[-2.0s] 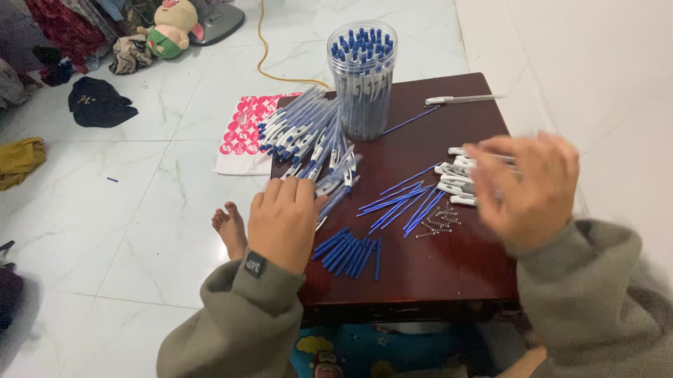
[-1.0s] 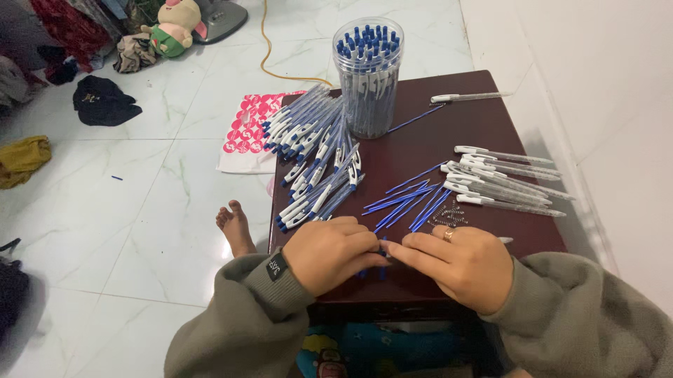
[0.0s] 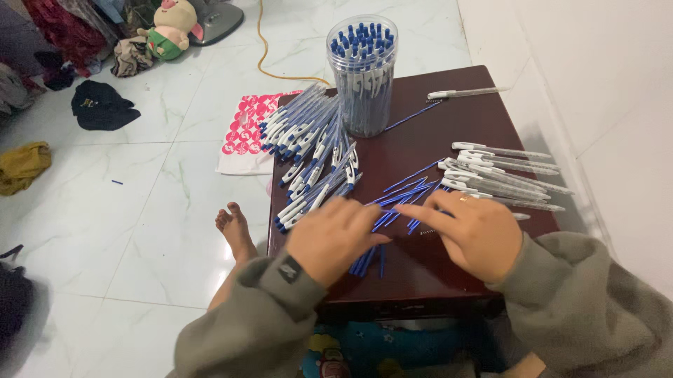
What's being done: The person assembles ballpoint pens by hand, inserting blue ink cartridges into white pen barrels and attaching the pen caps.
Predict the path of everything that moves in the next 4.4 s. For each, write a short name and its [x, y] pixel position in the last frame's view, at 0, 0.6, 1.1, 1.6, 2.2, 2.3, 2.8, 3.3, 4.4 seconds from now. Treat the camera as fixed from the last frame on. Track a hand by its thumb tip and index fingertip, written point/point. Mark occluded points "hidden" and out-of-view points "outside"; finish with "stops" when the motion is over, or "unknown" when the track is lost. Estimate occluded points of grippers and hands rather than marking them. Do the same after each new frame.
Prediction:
clear pen barrel with white clip: [473, 213] [513, 204] [472, 171] [469, 147] [481, 146] stops
clear pen barrel with white clip: hidden hidden hidden hidden [338, 174] [343, 173] [413, 239] [454, 226] [487, 211]
left hand: [387, 238]/[375, 212] [354, 210]/[336, 220] [346, 206]/[327, 198] [314, 231]/[289, 216] [305, 195]/[308, 202] [315, 190]/[313, 201] [386, 239]/[358, 249] [360, 253]/[346, 255] [366, 220]/[368, 214]
right hand: [438, 220]/[401, 209] [481, 215]/[443, 201] [506, 185]/[466, 168] [490, 146]/[473, 136] [484, 139]/[483, 113] [470, 150]/[466, 119] [417, 243]/[406, 226] [421, 237]/[395, 230] [448, 211]/[425, 207]

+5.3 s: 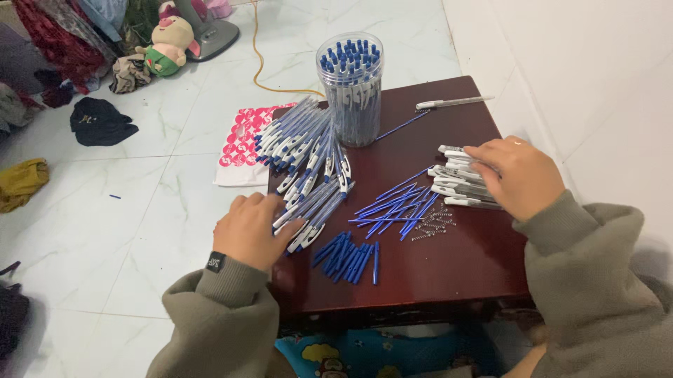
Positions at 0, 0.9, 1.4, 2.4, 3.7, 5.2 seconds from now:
clear pen barrel with white clip: [465, 154] [465, 154] [483, 156] [483, 156] [483, 156] hidden
clear pen barrel with white clip: hidden [317, 210] [393, 246] [435, 236] [489, 197] [470, 159]
left hand: [301, 220]/[280, 212] [305, 232]/[287, 236] [385, 292]/[393, 262] [366, 257]/[341, 262] [348, 214]/[360, 203] [294, 224]/[280, 223]
right hand: [475, 164]/[467, 151] [469, 160]/[463, 140] [400, 257]/[376, 232] [427, 246]/[379, 238] [482, 204]/[436, 201] [459, 155]/[458, 148]

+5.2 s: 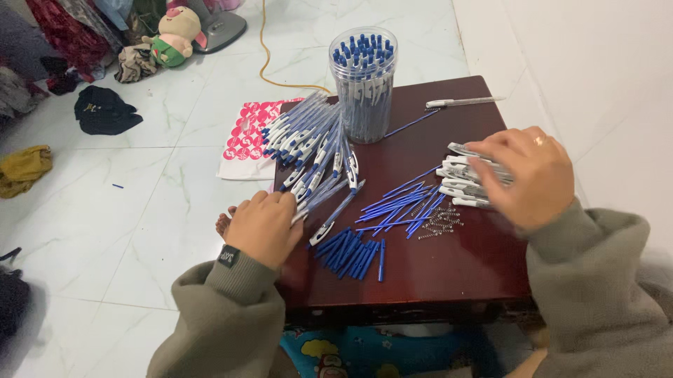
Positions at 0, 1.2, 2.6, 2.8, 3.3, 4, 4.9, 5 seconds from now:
clear pen barrel with white clip: [481, 161] [494, 158] [494, 158] [494, 158] hidden hidden hidden hidden
clear pen barrel with white clip: [319, 200] [442, 220] [506, 204] [518, 201] [473, 151] [481, 139] [506, 136] [506, 136]
clear pen barrel with white clip: [336, 213] [336, 213] [336, 213] [336, 213] [336, 213] [338, 211] [407, 244] [406, 246]
left hand: [300, 220]/[286, 219] [345, 248]/[335, 257] [364, 223]/[357, 206] [345, 217]/[333, 206] [316, 230]/[292, 218] [317, 234]/[301, 230] [378, 246]/[367, 254] [380, 249]/[370, 254]
right hand: [471, 156]/[470, 149] [415, 232]/[382, 231] [474, 215]/[460, 209] [486, 211]/[475, 208] [473, 158]/[465, 148] [474, 156]/[470, 148] [403, 253]/[397, 235] [402, 255]/[395, 237]

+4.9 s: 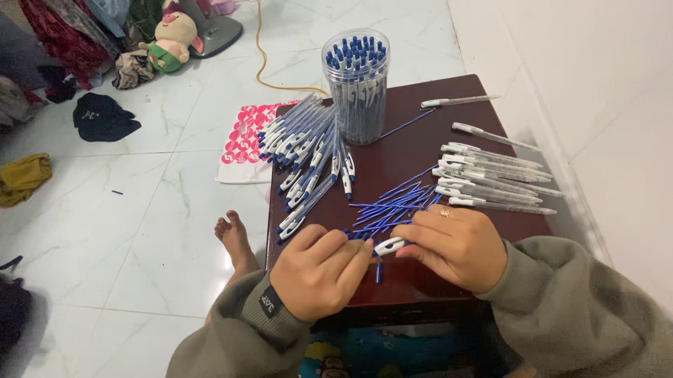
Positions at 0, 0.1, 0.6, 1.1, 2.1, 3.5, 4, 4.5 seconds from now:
clear pen barrel with white clip: [400, 244] [400, 245] [465, 202] [474, 213] [490, 136] [497, 149] stops
clear pen barrel with white clip: hidden hidden hidden hidden hidden [414, 247] [418, 238] [472, 192]
short blue pen plunger: [370, 253] [370, 254] [336, 228] hidden hidden hidden hidden hidden
short blue pen plunger: hidden hidden hidden hidden hidden hidden [361, 247] [327, 232]
left hand: [374, 246]/[363, 254] [376, 249]/[367, 254] [323, 238]/[312, 242] [380, 226]/[370, 201] [355, 202]/[352, 191] [370, 274]/[379, 248] [367, 255]/[344, 253] [314, 243]/[306, 242]
right hand: [400, 253]/[393, 234] [398, 254]/[392, 237] [447, 207]/[417, 200] [435, 214]/[402, 205] [488, 141]/[487, 119] [420, 249]/[396, 234] [388, 255]/[360, 228] [425, 190]/[404, 190]

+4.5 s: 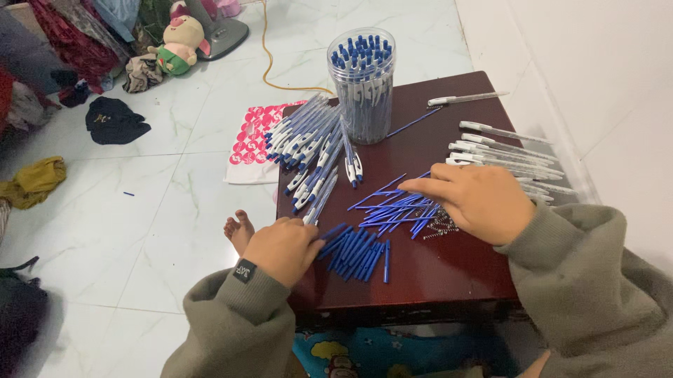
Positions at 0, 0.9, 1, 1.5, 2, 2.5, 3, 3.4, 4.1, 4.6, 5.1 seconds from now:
clear pen barrel with white clip: [473, 191] [510, 191] [510, 188] [489, 133] [488, 132] [492, 136] [492, 136] [492, 136] [492, 136] [492, 136] hidden
clear pen barrel with white clip: hidden hidden hidden hidden hidden [303, 205] [396, 246] [444, 237] [469, 208] [503, 191] [501, 138]
left hand: [319, 242]/[311, 242] [374, 203]/[355, 192] [359, 197]/[338, 194] [312, 243]/[288, 232] [316, 235]/[287, 235] [301, 220]/[280, 227] [386, 262]/[350, 265] [386, 261]/[355, 257] [375, 228]/[369, 187] [353, 196]/[361, 186] [291, 204]/[276, 196]
right hand: [430, 189]/[409, 189] [467, 208]/[461, 197] [471, 206]/[467, 196] [499, 141]/[484, 134] [489, 141]/[481, 131] [480, 136]/[468, 126] [403, 243]/[391, 230] [408, 250]/[376, 244] [420, 209]/[395, 207] [469, 205]/[447, 198] [513, 148]/[489, 131]

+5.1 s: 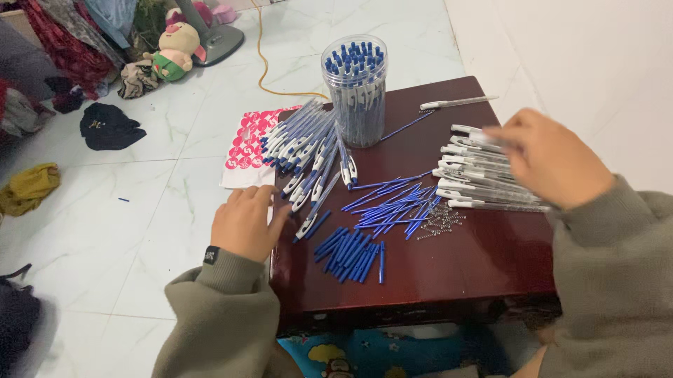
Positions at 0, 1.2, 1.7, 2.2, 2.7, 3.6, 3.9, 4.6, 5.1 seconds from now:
clear pen barrel with white clip: [318, 206] [340, 205] [395, 243] [439, 221] [460, 201] [496, 190] [477, 156] [466, 144] [461, 143]
left hand: [288, 206]/[274, 199] [330, 218]/[320, 214] [375, 248]/[357, 251] [332, 235]/[326, 240] [345, 233]/[318, 213] [374, 219]/[343, 215] [343, 185]/[359, 168] [326, 191]/[336, 197] [322, 191]/[321, 193]
right hand: [505, 149]/[482, 133] [431, 193]/[421, 155] [396, 254]/[384, 244] [409, 225]/[374, 223] [421, 204]/[386, 200] [471, 208]/[456, 203] [485, 166]/[462, 154] [467, 149]/[458, 135] [454, 150]/[451, 139]

